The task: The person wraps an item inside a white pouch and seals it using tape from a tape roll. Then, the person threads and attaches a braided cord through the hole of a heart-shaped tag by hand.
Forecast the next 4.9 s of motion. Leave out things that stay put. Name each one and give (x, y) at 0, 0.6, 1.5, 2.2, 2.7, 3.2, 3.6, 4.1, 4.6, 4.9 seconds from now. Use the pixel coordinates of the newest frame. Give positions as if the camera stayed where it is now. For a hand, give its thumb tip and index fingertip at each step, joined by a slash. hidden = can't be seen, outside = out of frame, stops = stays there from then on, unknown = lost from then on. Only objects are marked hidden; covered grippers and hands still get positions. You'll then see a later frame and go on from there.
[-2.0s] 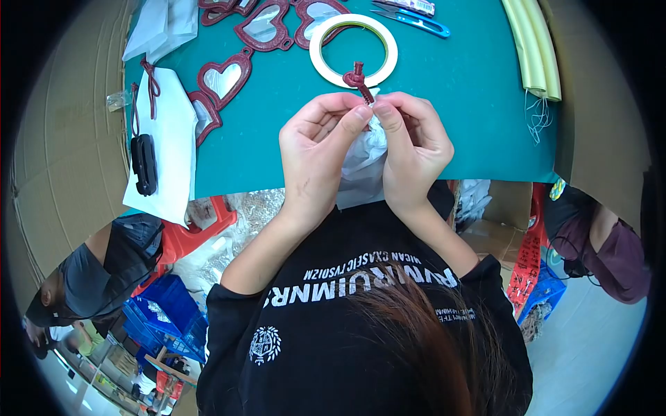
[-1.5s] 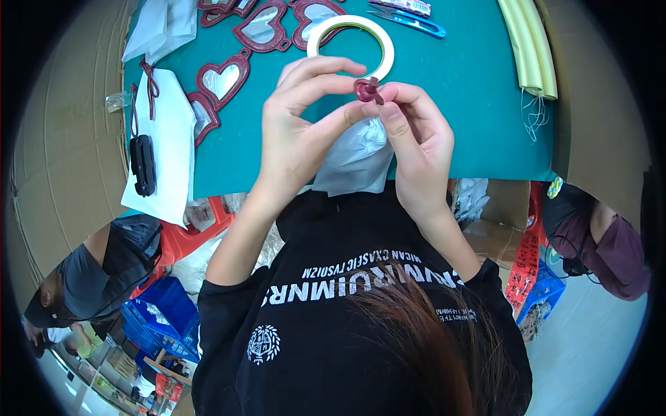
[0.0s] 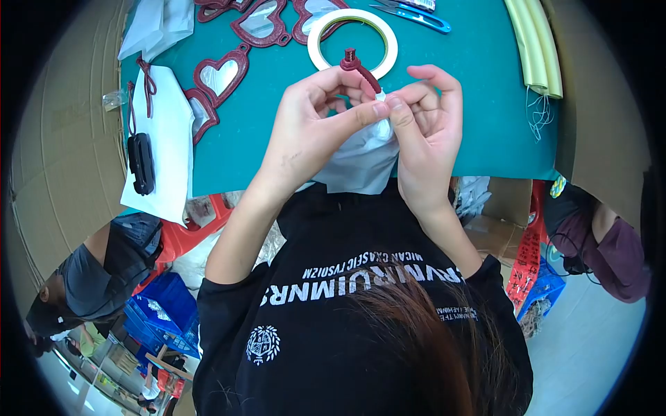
white pouch with wrapped tag: (359, 158) (354, 63) (344, 74) (304, 129) (303, 134) (155, 28) (150, 20) (151, 25) stops
knotted burgundy braided cord: (148, 83) (148, 83) (148, 83) (148, 83) (148, 83) (148, 83) (148, 83) (142, 82) (264, 143) (352, 87)
left hand: (381, 112)/(375, 99) (359, 175)/(377, 172) (322, 155)/(322, 167) (296, 195)/(304, 206) (277, 207)/(281, 212) (107, 44)/(103, 40) unknown
right hand: (395, 99)/(403, 69) (404, 125)/(378, 110) (347, 66)/(337, 55) (292, 175)/(247, 150) (290, 117)/(251, 68) (435, 83)/(421, 54) (434, 94)/(426, 72) (421, 85)/(415, 66) (273, 160)/(251, 126) (341, 97)/(331, 79)

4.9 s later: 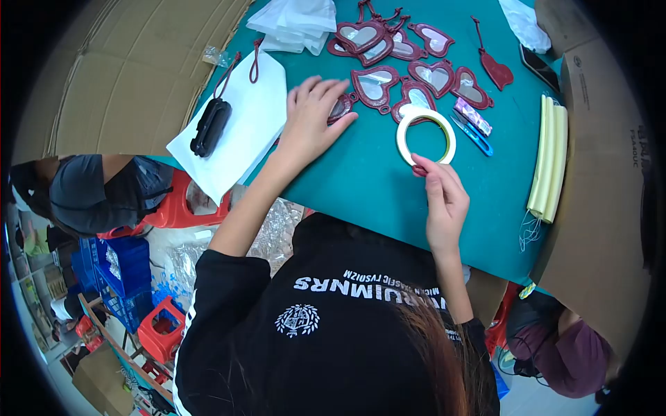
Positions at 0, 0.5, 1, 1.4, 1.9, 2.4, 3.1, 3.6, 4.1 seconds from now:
knotted burgundy braided cord: (423, 172) (396, 174) (395, 178) (400, 179) (392, 178) (402, 173) (409, 176) (419, 173) (416, 173)
burgundy heart-shaped mirror tag: (333, 107) (371, 175) (371, 168) (373, 189) (376, 165) (379, 169) (386, 169) stops
left hand: (340, 109)/(342, 91) (371, 186)/(370, 161) (375, 180)/(375, 170) (379, 186)/(382, 162) (381, 181)/(394, 140) (374, 168)/(379, 139) (381, 172)/(383, 160) (386, 172)/(391, 162) (389, 172)/(394, 160)
right hand: (417, 176)/(416, 161) (391, 171)/(392, 165) (380, 179)/(384, 174) (395, 180)/(393, 174) (381, 182)/(381, 173) (387, 171)/(388, 161) (402, 171)/(404, 167) (403, 165)/(406, 166) (402, 172)/(413, 171)

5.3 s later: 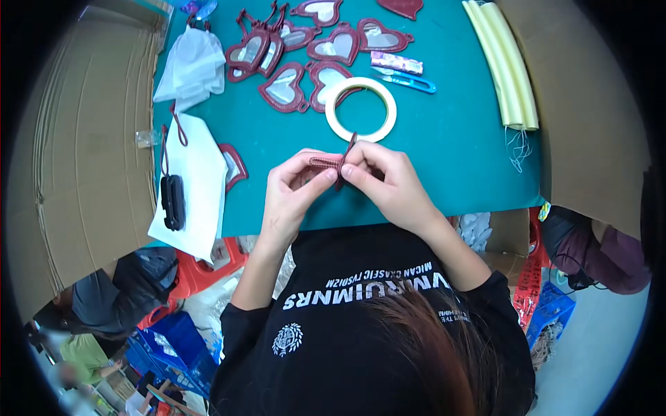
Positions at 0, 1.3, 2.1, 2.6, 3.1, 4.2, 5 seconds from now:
knotted burgundy braided cord: (341, 164) (336, 154) (324, 159) (313, 186) (306, 199) (394, 152) (404, 152)
burgundy heart-shaped mirror tag: (346, 162) (337, 163) (330, 163) (348, 185) (356, 193) (337, 169) (352, 188)
left hand: (333, 173)/(338, 162) (322, 171)/(316, 146) (323, 165)/(317, 142) (313, 185)/(309, 179) (289, 196)/(268, 177) (351, 185)/(334, 146) (376, 197)/(371, 169)
right hand: (343, 178)/(351, 180) (350, 156)/(352, 142) (340, 176)/(344, 133) (324, 198)/(319, 171) (326, 201)/(330, 188) (353, 180)/(352, 152) (374, 165)/(381, 161)

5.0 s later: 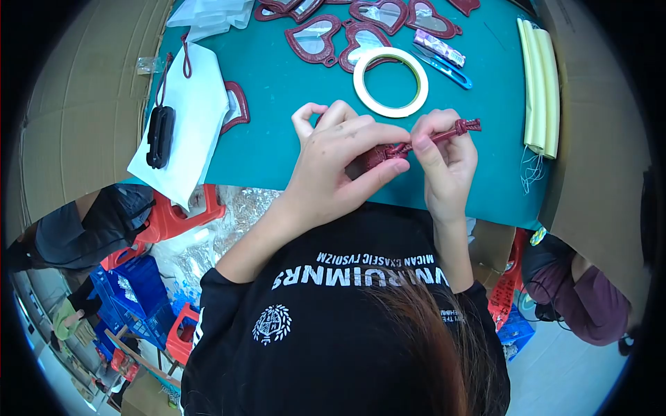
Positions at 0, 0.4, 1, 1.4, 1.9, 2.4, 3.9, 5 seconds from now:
knotted burgundy braided cord: (440, 136) (430, 164) (438, 174) (432, 152) (454, 168) (492, 205) (402, 82) (428, 110)
burgundy heart-shaped mirror tag: (371, 158) (356, 177) (360, 203) (366, 168) (372, 163) (377, 231) (355, 147) (360, 134)
left hand: (394, 175)/(398, 143) (385, 187)/(386, 171) (388, 228)/(380, 207) (384, 183)/(378, 165) (411, 168)/(408, 167) (432, 196)/(421, 228) (364, 130)/(364, 104) (389, 136)/(386, 115)
right hand: (407, 140)/(414, 138) (403, 164)/(407, 174) (425, 179)/(429, 169) (403, 169)/(394, 140) (400, 184)/(410, 155) (413, 209)/(436, 179) (381, 119)/(384, 105) (403, 121)/(411, 107)

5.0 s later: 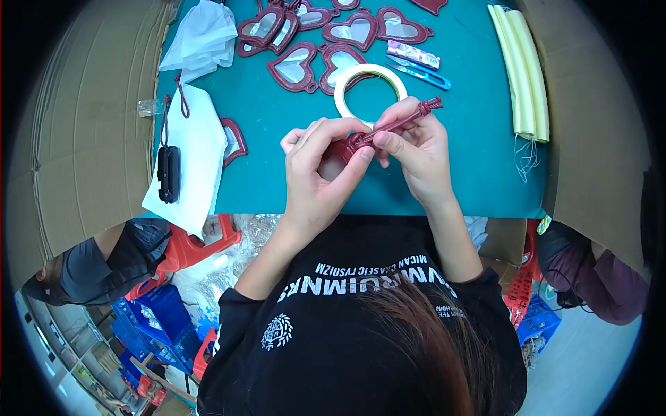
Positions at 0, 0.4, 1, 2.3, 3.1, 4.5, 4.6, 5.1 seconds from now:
knotted burgundy braided cord: (399, 122) (396, 130) (398, 132) (423, 136) (396, 99) (444, 111) (451, 118) (451, 141)
burgundy heart-shaped mirror tag: (339, 156) (338, 181) (338, 203) (369, 187) (359, 153) (404, 220) (407, 230) (389, 186)
left hand: (366, 153)/(361, 134) (362, 153)/(369, 141) (360, 153)/(375, 174) (383, 190)/(377, 158) (384, 132)/(387, 136) (419, 186)/(445, 177) (419, 195)/(448, 187) (427, 186)/(440, 149)
right hand: (374, 137)/(382, 122) (371, 148)/(379, 134) (375, 147)/(376, 138) (385, 148)/(405, 148) (386, 88)/(388, 91) (441, 67)/(442, 70) (452, 68)/(453, 72) (448, 99)/(468, 110)

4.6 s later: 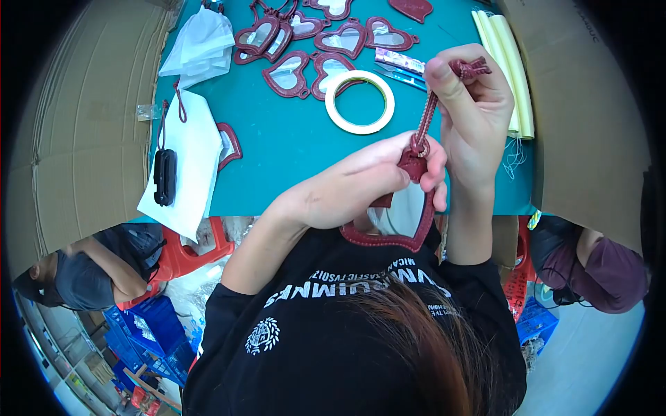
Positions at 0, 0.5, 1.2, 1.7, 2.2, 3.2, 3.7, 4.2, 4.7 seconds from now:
knotted burgundy braided cord: (430, 107) (429, 126) (356, 52) (326, 51) (331, 47) (249, 50) (250, 52) (246, 58) (271, 9)
burgundy heart-shaped mirror tag: (395, 215) (375, 172) (350, 144) (299, 94) (343, 116) (273, 87) (283, 78) (285, 77) (291, 30)
left hand: (405, 181)/(432, 173) (412, 170)/(421, 137) (369, 93)/(363, 109) (325, 72)/(317, 66) (328, 65)/(349, 79) (247, 81)/(220, 70) (237, 161)/(234, 119) (233, 172)/(230, 131) (224, 134)/(250, 114)
right hand: (427, 62)/(429, 66) (424, 88)/(443, 97) (334, 15)/(358, 33) (313, 18)/(342, 41) (311, 24)/(333, 36) (279, 74)/(280, 45) (298, 96)/(287, 57) (289, 100)/(284, 52) (283, 73)/(300, 33)

